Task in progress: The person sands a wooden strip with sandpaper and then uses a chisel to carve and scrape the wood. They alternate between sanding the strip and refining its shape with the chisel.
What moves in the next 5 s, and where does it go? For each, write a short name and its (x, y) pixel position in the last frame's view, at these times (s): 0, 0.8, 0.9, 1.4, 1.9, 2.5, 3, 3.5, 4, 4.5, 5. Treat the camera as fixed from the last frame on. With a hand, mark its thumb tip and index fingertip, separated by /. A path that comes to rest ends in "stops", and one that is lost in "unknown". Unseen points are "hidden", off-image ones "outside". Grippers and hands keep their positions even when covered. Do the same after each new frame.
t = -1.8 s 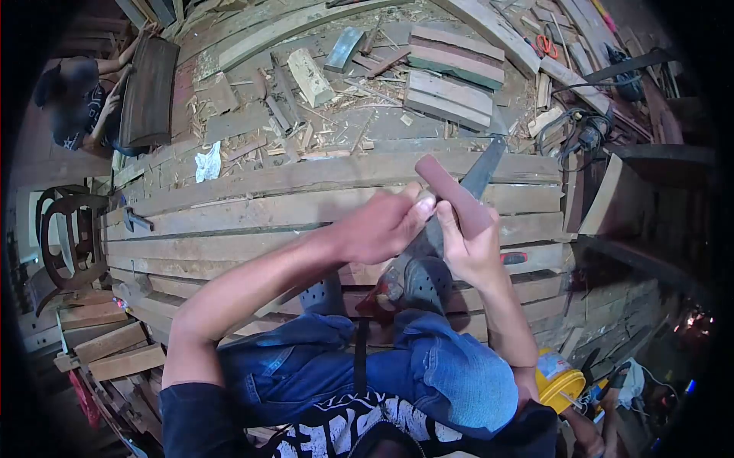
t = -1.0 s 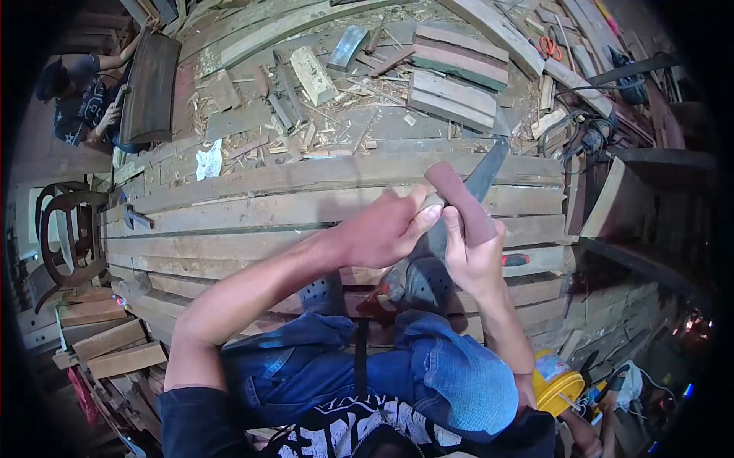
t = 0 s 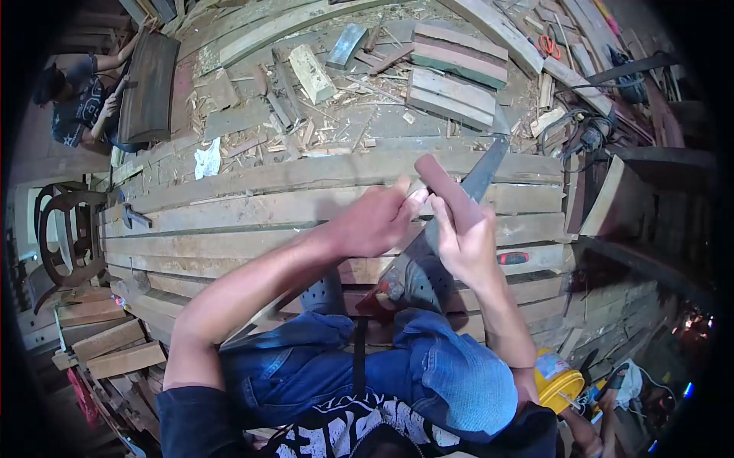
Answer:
long thin wooden strip: (415, 190) (410, 191) (413, 195) (413, 199) (402, 197) (373, 193) (381, 227) (373, 221) (207, 281) (175, 296) (176, 305)
folded reddish sandpaper: (448, 192) (445, 190) (449, 191) (450, 197) (442, 199) (442, 223) (415, 243) (416, 249) (400, 249) (389, 245) (381, 215)
left hand: (419, 196)/(407, 201) (415, 193)/(403, 195) (418, 198)/(402, 200) (419, 203)/(405, 200) (410, 201)/(396, 200) (378, 206)/(374, 202) (389, 247)/(373, 231) (381, 240)/(366, 225) (272, 324)/(222, 299) (229, 325)/(196, 302) (245, 351)/(183, 332)
right hand: (436, 196)/(433, 163) (430, 197)/(424, 175) (438, 194)/(430, 173) (440, 199)/(430, 178) (430, 201)/(422, 181) (440, 236)/(439, 191) (421, 263)/(400, 207) (422, 265)/(404, 216) (403, 245)/(400, 184) (385, 240)/(378, 173) (387, 234)/(407, 149)

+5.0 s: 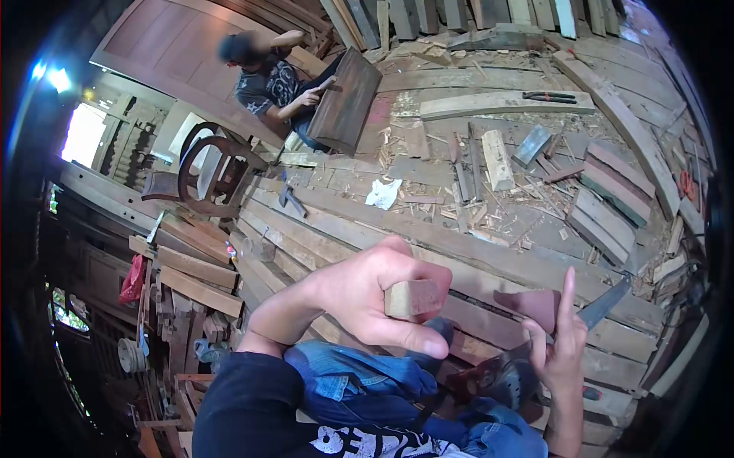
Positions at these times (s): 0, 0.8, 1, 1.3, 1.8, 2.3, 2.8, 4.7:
long thin wooden strip: (412, 299) (502, 304) (494, 268) (305, 146) (310, 119) (404, 216) (508, 263) hidden
left hand: (443, 347)/(402, 317) (495, 324)/(498, 307) (502, 290)/(498, 280) outside/(324, 56) (222, 6)/(226, 31) (294, 139)/(301, 151) (448, 161)/(455, 175) unknown
right hand: (528, 322)/(567, 268) (537, 316)/(540, 299) (532, 323)/(534, 303) (519, 329)/(522, 312) (511, 336)/(534, 302) (605, 330)/(593, 328) outside unknown

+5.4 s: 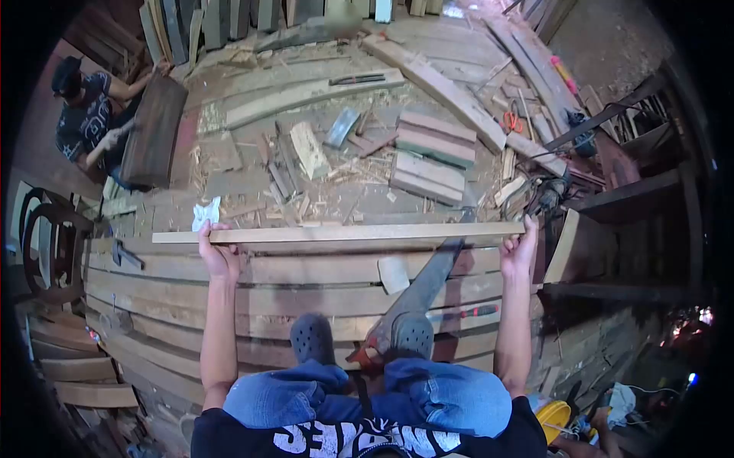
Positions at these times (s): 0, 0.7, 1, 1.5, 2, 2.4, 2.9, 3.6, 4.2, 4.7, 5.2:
long thin wooden strip: (350, 232) (335, 245) (338, 247) (330, 278) (334, 279) (330, 277) (333, 280) (333, 283) (342, 278) stops
left hand: (203, 220)/(219, 229) (200, 238)/(213, 243) (202, 240)/(214, 246) (234, 273)/(229, 282) (235, 273)/(228, 282) (235, 273)/(233, 282) (220, 262)/(228, 267) (225, 265)/(233, 270) (293, 269)/(281, 255) (329, 287)/(331, 271) (329, 286)/(330, 271)
right hand: (529, 217)/(521, 229) (505, 224)/(499, 235) (514, 227)/(508, 234) (498, 251)/(490, 258) (488, 259)/(484, 264) (433, 269)/(433, 273) (449, 255)/(451, 259) (431, 283)/(441, 273) (416, 284)/(426, 266) (406, 286)/(411, 269) (406, 286)/(412, 269)

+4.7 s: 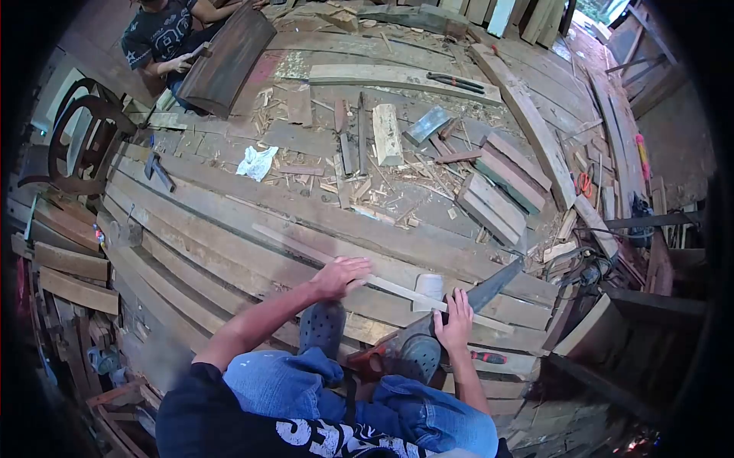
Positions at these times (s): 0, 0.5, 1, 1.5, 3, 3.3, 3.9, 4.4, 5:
long thin wooden strip: (384, 284) (384, 284) (385, 285) (385, 285) (389, 285) (382, 284) (409, 293) (397, 291) (392, 292)
right hand: (438, 312)/(450, 296) (438, 312)/(450, 297) (438, 312)/(450, 297) (438, 312)/(450, 297) (438, 312)/(451, 297) (436, 310)/(448, 295) (510, 266)/(526, 251) (554, 216)/(572, 211) (539, 237)/(557, 231)

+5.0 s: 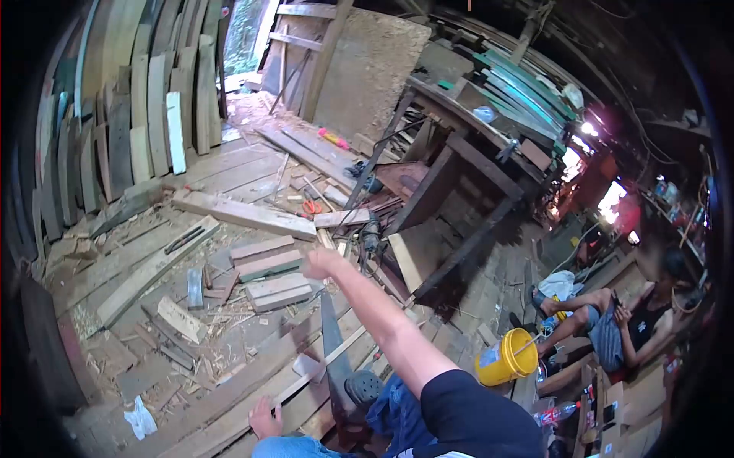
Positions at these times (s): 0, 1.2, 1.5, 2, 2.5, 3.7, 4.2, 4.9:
long thin wooden strip: (292, 389) (260, 416) stops
left hand: (279, 408)/(269, 399) (303, 311)/(295, 327) (301, 312)/(298, 340) (288, 316)/(285, 341) (276, 320)/(281, 347) (275, 323)/(270, 339) (273, 323)/(265, 340) (264, 324)/(268, 339)
right hand: (306, 275)/(312, 260) (280, 330)/(264, 312) (283, 334)/(266, 324) (278, 324)/(273, 317) (274, 321)/(268, 318) (240, 330)/(239, 320) (231, 338)/(229, 325) (246, 332)/(245, 317)

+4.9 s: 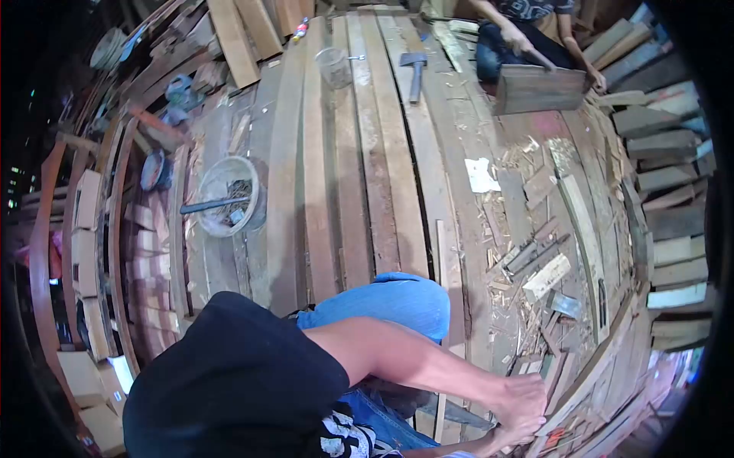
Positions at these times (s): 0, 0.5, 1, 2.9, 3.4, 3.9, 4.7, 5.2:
long thin wooden strip: (445, 281) (445, 281) (445, 281) (589, 305) hidden hidden (425, 448) (446, 405)
left hand: (535, 423)/(520, 413) (536, 417)/(522, 410) (518, 450)/(516, 440) (614, 282)/(594, 305) unknown
right hand: (532, 384)/(540, 385) (528, 407)/(531, 405) (442, 353)/(461, 349) (512, 449)/(525, 449) unknown

